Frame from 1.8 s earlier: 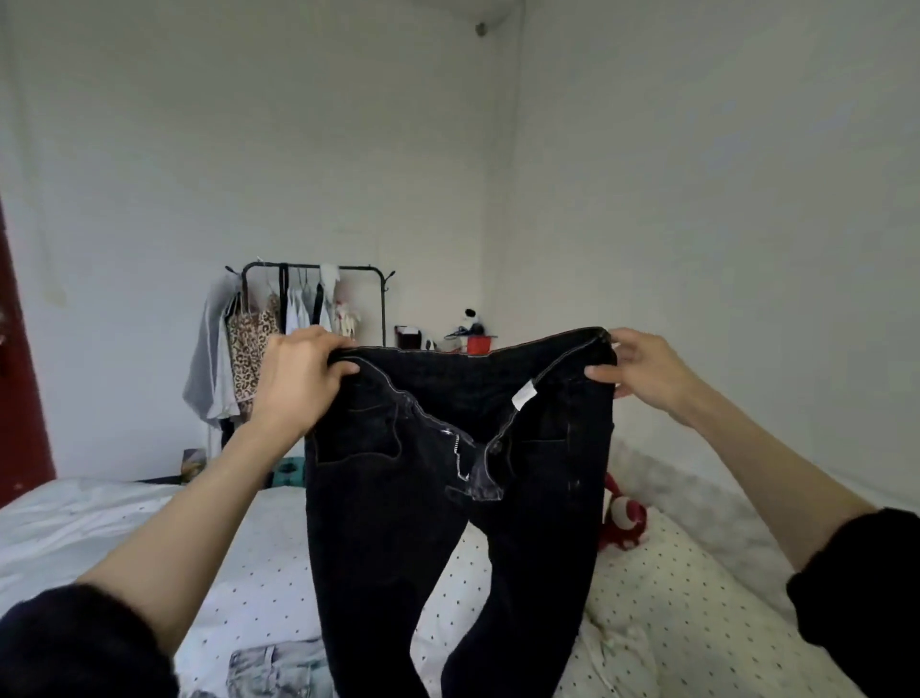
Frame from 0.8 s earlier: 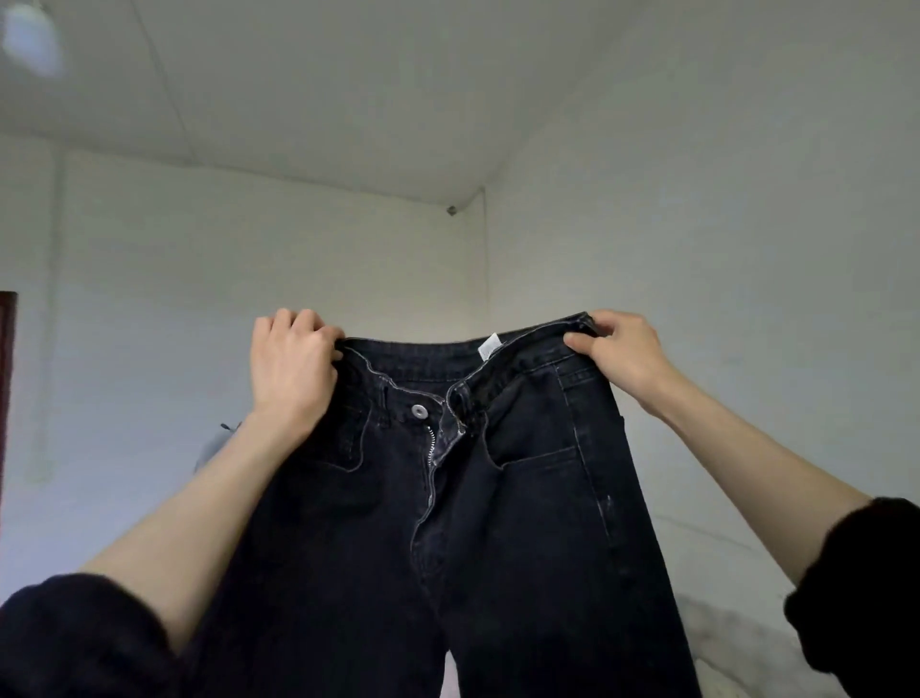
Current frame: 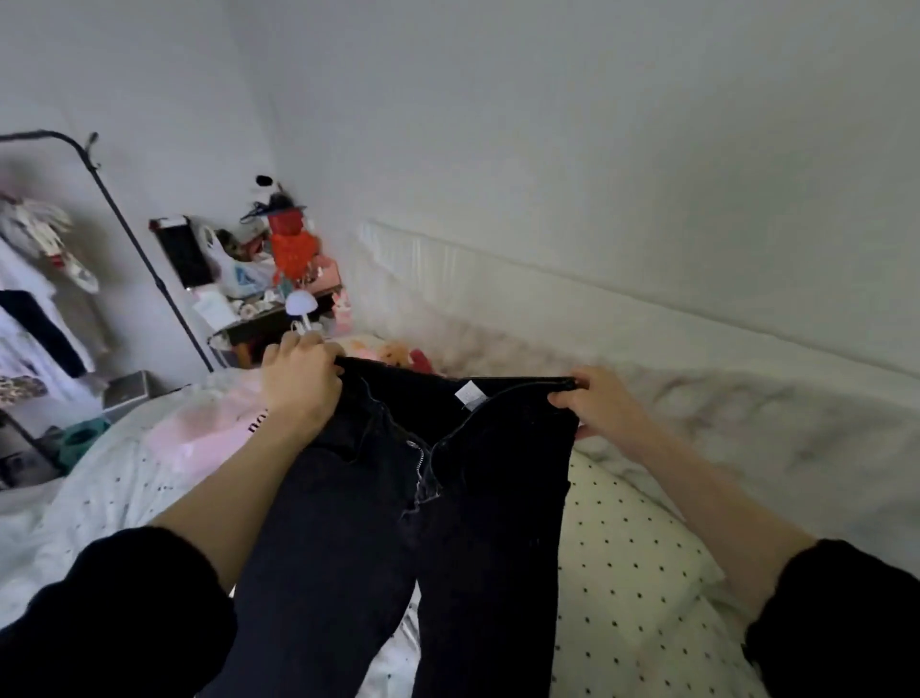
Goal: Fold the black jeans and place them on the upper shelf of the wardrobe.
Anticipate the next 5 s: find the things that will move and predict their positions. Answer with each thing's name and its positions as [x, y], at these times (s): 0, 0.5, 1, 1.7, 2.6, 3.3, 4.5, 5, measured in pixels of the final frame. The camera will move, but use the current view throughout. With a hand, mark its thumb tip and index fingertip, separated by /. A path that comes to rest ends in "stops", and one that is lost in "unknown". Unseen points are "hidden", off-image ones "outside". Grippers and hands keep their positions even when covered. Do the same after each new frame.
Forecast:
black jeans: [417, 540] [536, 525] [531, 551] [500, 613] outside outside outside [450, 694]
left hand: [328, 362]/[332, 350] [487, 393]/[492, 376] [521, 509]/[520, 489] [494, 582]/[487, 556] outside outside outside outside
right hand: [552, 395]/[552, 399] [640, 429]/[641, 432] [551, 494]/[546, 473] [545, 552]/[553, 530] outside outside outside outside

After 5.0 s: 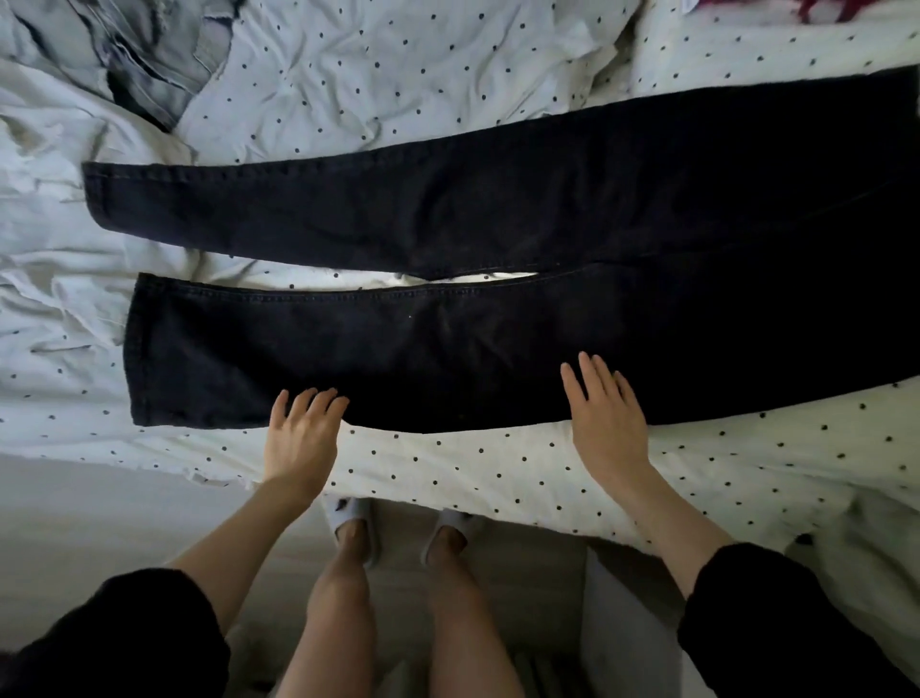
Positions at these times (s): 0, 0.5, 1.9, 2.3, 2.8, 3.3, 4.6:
black jeans: [546, 288] [532, 286] [441, 194] [362, 188] [310, 165] [305, 191] [445, 220]
left hand: [305, 444]/[327, 414] [314, 384]/[321, 366] [156, 154]/[115, 147] [124, 201]/[124, 192] [71, 105]/[76, 112] [160, 208]/[150, 193] [384, 207]/[381, 173]
right hand: [588, 405]/[571, 355] [606, 382]/[610, 371] [324, 176]/[320, 145] [210, 163]/[227, 139] [200, 111]/[215, 99] [187, 134]/[181, 129] [481, 198]/[480, 171]

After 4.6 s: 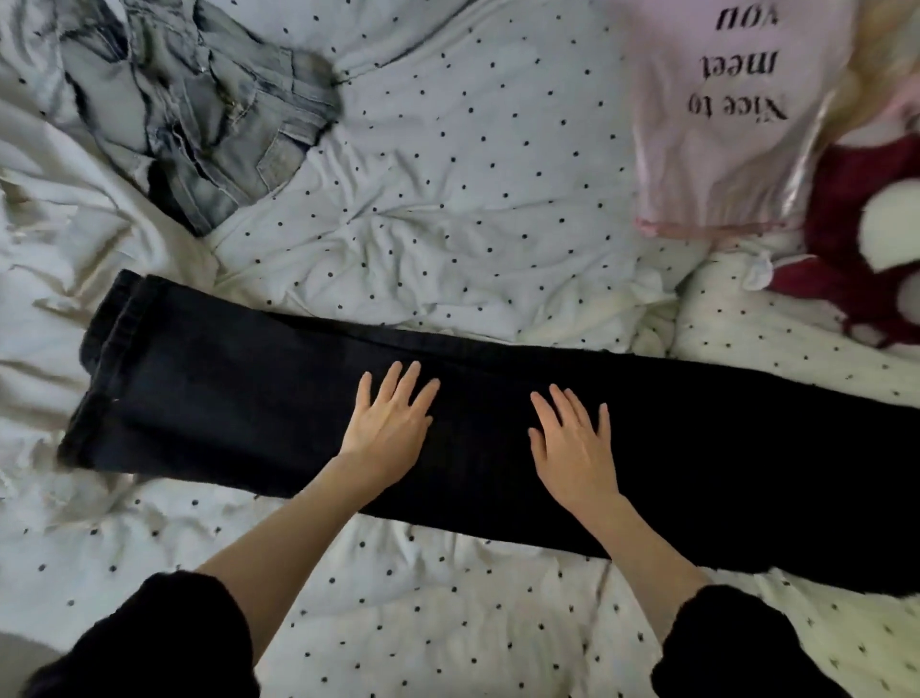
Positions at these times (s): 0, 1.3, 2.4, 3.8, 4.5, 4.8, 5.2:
black jeans: [489, 439] [677, 450] [745, 468] [662, 484] [603, 464] [572, 465] [430, 414]
left hand: [428, 410]/[434, 367] [626, 363]/[610, 356] [853, 499]/[855, 449] [657, 421]/[638, 387] [694, 502]/[679, 453] [637, 452]/[628, 422] [499, 467]/[496, 413]
right hand: [531, 426]/[535, 390] [822, 390]/[836, 388] outside [728, 534]/[737, 480] [807, 486]/[795, 492] [777, 469]/[779, 461] [596, 465]/[601, 438]

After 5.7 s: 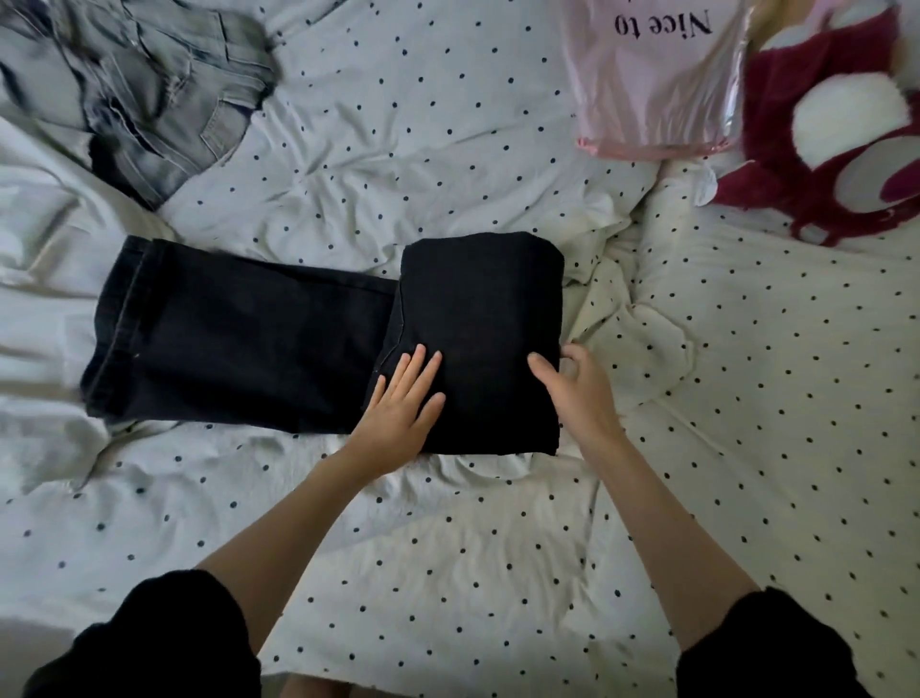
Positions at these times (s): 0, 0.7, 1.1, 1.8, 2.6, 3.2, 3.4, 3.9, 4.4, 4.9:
black jeans: [374, 343] [251, 309] [246, 307] [247, 269] [161, 195] hidden hidden hidden hidden hidden
left hand: [440, 392]/[436, 349] [247, 387]/[223, 315] [232, 418]/[205, 322] [199, 330]/[214, 268] [90, 266]/[111, 195] unknown
right hand: [530, 350]/[544, 348] [341, 324]/[356, 318] [310, 312]/[328, 319] [270, 410]/[265, 308] [280, 246]/[222, 190] unknown

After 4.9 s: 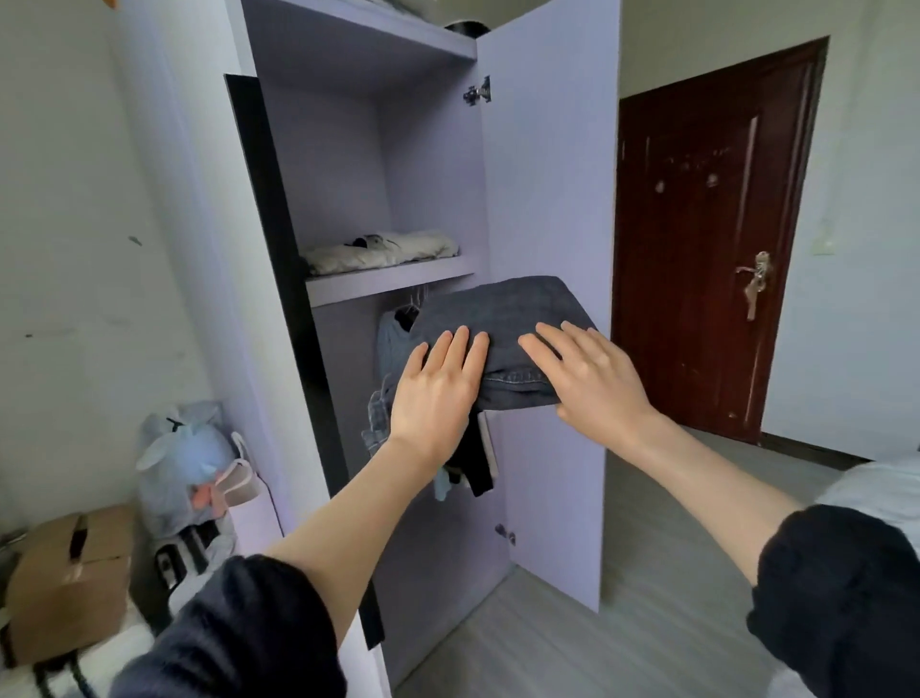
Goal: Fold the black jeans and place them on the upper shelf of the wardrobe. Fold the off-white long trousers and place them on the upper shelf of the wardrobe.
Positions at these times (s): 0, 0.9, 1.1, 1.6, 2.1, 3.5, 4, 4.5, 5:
black jeans: [492, 343] [464, 238] [440, 224] [396, 192] [383, 224] hidden hidden hidden hidden
left hand: [449, 380]/[475, 326] [445, 257]/[459, 226] [422, 241]/[435, 212] [381, 208]/[393, 180] [394, 238]/[384, 226] [429, 496]/[408, 504] unknown
right hand: [583, 408]/[545, 345] [506, 275]/[488, 244] [476, 256]/[460, 227] [423, 211]/[408, 184] [404, 241]/[393, 222] [432, 495]/[411, 515] unknown

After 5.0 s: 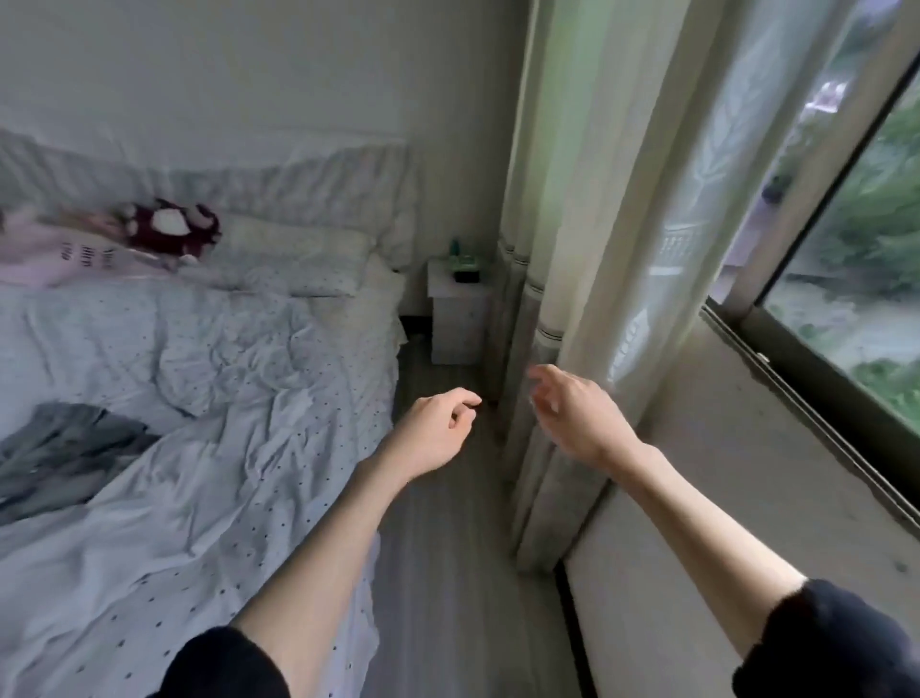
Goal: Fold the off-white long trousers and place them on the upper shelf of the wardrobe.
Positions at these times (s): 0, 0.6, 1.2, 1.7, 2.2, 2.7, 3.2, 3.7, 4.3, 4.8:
off-white long trousers: [165, 496] [165, 496] [165, 496] [169, 460] [178, 364] [216, 400] [233, 408] [246, 365] [285, 260] [275, 169]
left hand: [468, 407]/[481, 399] [277, 348]/[280, 349] [258, 434]/[245, 437] [255, 409]/[247, 413] [188, 295]/[181, 299] [278, 374]/[272, 380] [307, 362]/[286, 359] [278, 348]/[285, 320] [267, 228]/[259, 225] [198, 144]/[191, 130]
right hand: [535, 388]/[525, 365] [308, 315]/[296, 314] [283, 389]/[269, 379] [264, 365]/[265, 369] [212, 263]/[212, 264] [294, 327]/[302, 333] [319, 357]/[329, 362] [320, 336]/[321, 333] [298, 203]/[290, 205] [250, 74]/[239, 70]

